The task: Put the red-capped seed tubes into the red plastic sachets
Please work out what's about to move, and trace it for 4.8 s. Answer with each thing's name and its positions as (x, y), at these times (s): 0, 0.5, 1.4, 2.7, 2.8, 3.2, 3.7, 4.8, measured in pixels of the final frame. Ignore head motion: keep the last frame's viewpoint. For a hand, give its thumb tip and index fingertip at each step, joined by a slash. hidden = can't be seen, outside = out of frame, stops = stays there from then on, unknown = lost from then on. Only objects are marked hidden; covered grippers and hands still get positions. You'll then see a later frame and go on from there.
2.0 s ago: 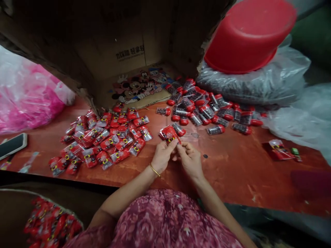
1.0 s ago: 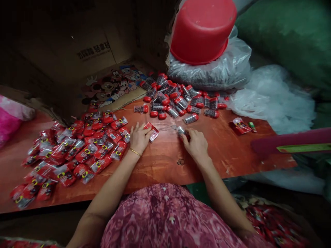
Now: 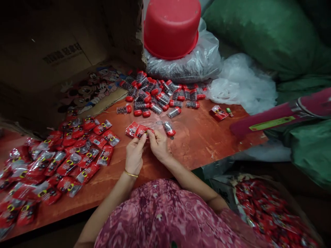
red-capped seed tube: (169, 129) (169, 129) (165, 149) (157, 148) (158, 146) (157, 144) (153, 141) hidden
red plastic sachet: (144, 132) (143, 130) (147, 134) (146, 137) (146, 137) (149, 136) (146, 134) (131, 136)
left hand: (147, 134)/(147, 137) (145, 130)/(143, 133) (148, 132)/(148, 137) (148, 136)/(149, 140) (151, 138)/(149, 139) (158, 143)/(155, 140) (152, 138)/(153, 141) (134, 134)/(137, 137)
right hand: (149, 131)/(148, 139) (169, 126)/(159, 123) (169, 150)/(165, 148) (162, 146)/(158, 148) (162, 144)/(158, 146) (162, 144)/(158, 143) (158, 142)/(156, 141) (141, 144)/(141, 140)

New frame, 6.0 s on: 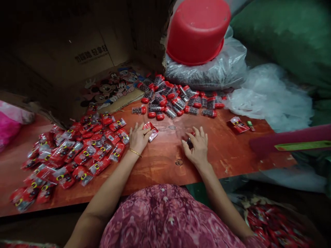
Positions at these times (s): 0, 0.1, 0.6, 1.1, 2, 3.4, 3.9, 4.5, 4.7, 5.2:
red-capped seed tube: (190, 141) (185, 144) (194, 140) (196, 137) (181, 149) hidden hidden hidden hidden hidden
red plastic sachet: (151, 132) (151, 131) (159, 129) (162, 134) (164, 139) (117, 124) hidden hidden hidden hidden
red-capped seed tube: (170, 112) (170, 112) (170, 112) (170, 112) (170, 112) (170, 112) (178, 128) (186, 135) stops
left hand: (151, 132)/(151, 128) (151, 131)/(151, 127) (159, 134)/(157, 134) (165, 132)/(161, 134) (166, 137)/(164, 138) (123, 126)/(127, 129) (156, 133)/(154, 128) (152, 126)/(154, 128) (155, 127)/(157, 127) (160, 133)/(159, 139)
right hand: (183, 141)/(184, 135) (178, 141)/(177, 136) (165, 131)/(162, 139) (184, 135)/(184, 144) (179, 150)/(177, 148) (154, 122)/(155, 121) (178, 136)/(178, 128) (165, 138)/(163, 134) (162, 134)/(161, 130) (162, 134)/(160, 141)

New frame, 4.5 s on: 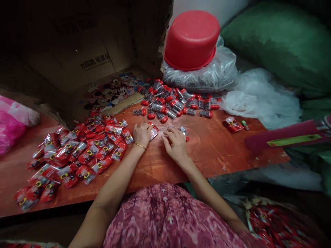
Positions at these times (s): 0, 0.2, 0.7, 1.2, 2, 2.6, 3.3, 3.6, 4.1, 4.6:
red-capped seed tube: (184, 134) (184, 134) (184, 134) (183, 136) (178, 146) (169, 140) hidden hidden hidden hidden
red plastic sachet: (153, 132) (157, 130) (157, 131) (159, 131) (165, 137) (161, 134) (157, 135) (149, 135) hidden hidden
red-capped seed tube: (139, 112) (139, 112) (139, 112) (139, 112) (139, 112) (139, 112) (139, 112) (139, 112) (139, 112) (165, 121)
left hand: (152, 127)/(154, 128) (155, 127)/(157, 127) (160, 131)/(159, 137) (160, 129)/(158, 133) (168, 138)/(166, 143) (169, 139)/(168, 139) (163, 133)/(163, 136) (155, 132)/(155, 136) (100, 125)/(111, 123) (155, 133)/(156, 131)
right hand: (164, 137)/(163, 133) (161, 132)/(160, 129) (162, 132)/(160, 140) (187, 135)/(179, 131) (179, 146)/(175, 147) (172, 142)/(171, 142) (166, 136)/(163, 136) (155, 139)/(159, 138) (140, 115)/(139, 109) (170, 126)/(168, 119)

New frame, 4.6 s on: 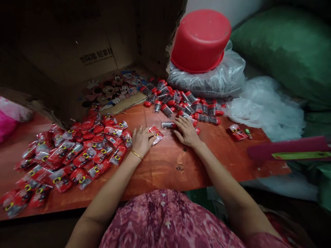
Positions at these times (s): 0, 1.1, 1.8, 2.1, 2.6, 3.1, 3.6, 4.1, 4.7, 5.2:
red-capped seed tube: (169, 125) (171, 125) (167, 127) (184, 145) (187, 145) (182, 159) (174, 151) hidden hidden hidden
red plastic sachet: (156, 135) (158, 131) (156, 135) (158, 134) (160, 139) (166, 148) (161, 142) (156, 143) hidden hidden
left hand: (157, 137)/(158, 135) (160, 135)/(156, 129) (157, 131)/(155, 134) (158, 133)/(158, 136) (158, 136)/(159, 140) (165, 142)/(164, 144) (171, 148)/(167, 146) (165, 145)/(163, 146) (89, 128)/(101, 124) (159, 136)/(156, 131)
right hand: (174, 131)/(171, 123) (166, 132)/(162, 138) (169, 129)/(168, 124) (188, 145)/(185, 140) (191, 146)/(192, 143) (182, 158)/(179, 157) (174, 152)/(171, 151) (167, 151)/(166, 149) (187, 145)/(187, 144) (180, 132)/(180, 126)

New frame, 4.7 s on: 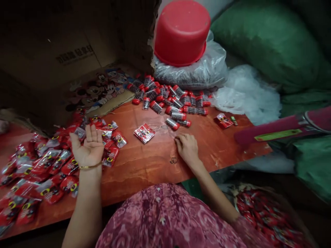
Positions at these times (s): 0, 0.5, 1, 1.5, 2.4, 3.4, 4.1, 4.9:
red-capped seed tube: (172, 124) (169, 123) (172, 136) (172, 136) (174, 140) (170, 154) (163, 148) hidden
red plastic sachet: hidden (146, 133) (147, 130) (149, 134) (150, 136) (157, 144) (154, 138) (150, 133)
left hand: (73, 133)/(86, 128) (150, 133)/(147, 129) (147, 131)/(146, 129) (152, 136)/(151, 138) (150, 133)/(151, 138) (158, 139)/(158, 143) (161, 143)/(160, 141) (159, 138)/(159, 143)
right hand: (178, 138)/(178, 138) (170, 127)/(169, 121) (154, 137)/(153, 133) (156, 134)/(155, 143) (173, 142)/(177, 135) (174, 154)/(169, 154) (167, 147)/(162, 146) (159, 142)/(160, 142)

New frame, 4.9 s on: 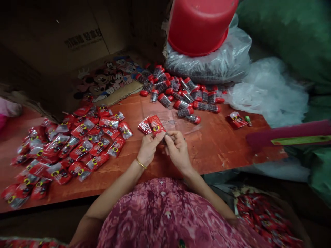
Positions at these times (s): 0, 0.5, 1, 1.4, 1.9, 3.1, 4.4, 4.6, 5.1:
red plastic sachet: (157, 127) (157, 129) (153, 129) (150, 133) (88, 124) (75, 130) stops
red-capped seed tube: (185, 112) (185, 112) (185, 112) (185, 112) (185, 112) (182, 125) (185, 133) (185, 134) (177, 149)
red plastic sachet: hidden hidden hidden hidden (148, 126) (151, 126) (158, 128) (159, 131) (164, 137)
left hand: (166, 133)/(166, 137) (162, 134)/(168, 139) (161, 131)/(162, 133) (158, 134)/(161, 137) (103, 123)/(96, 130) (150, 122)/(150, 119) (162, 127)/(160, 131) (161, 128)/(159, 132) (165, 133)/(163, 136)
right hand: (166, 136)/(166, 137) (167, 136)/(167, 135) (161, 141)/(161, 136) (156, 141)/(161, 141) (181, 125)/(181, 122) (177, 124)/(176, 122) (178, 135)/(188, 130) (185, 138)/(183, 136) (179, 152)/(175, 151)

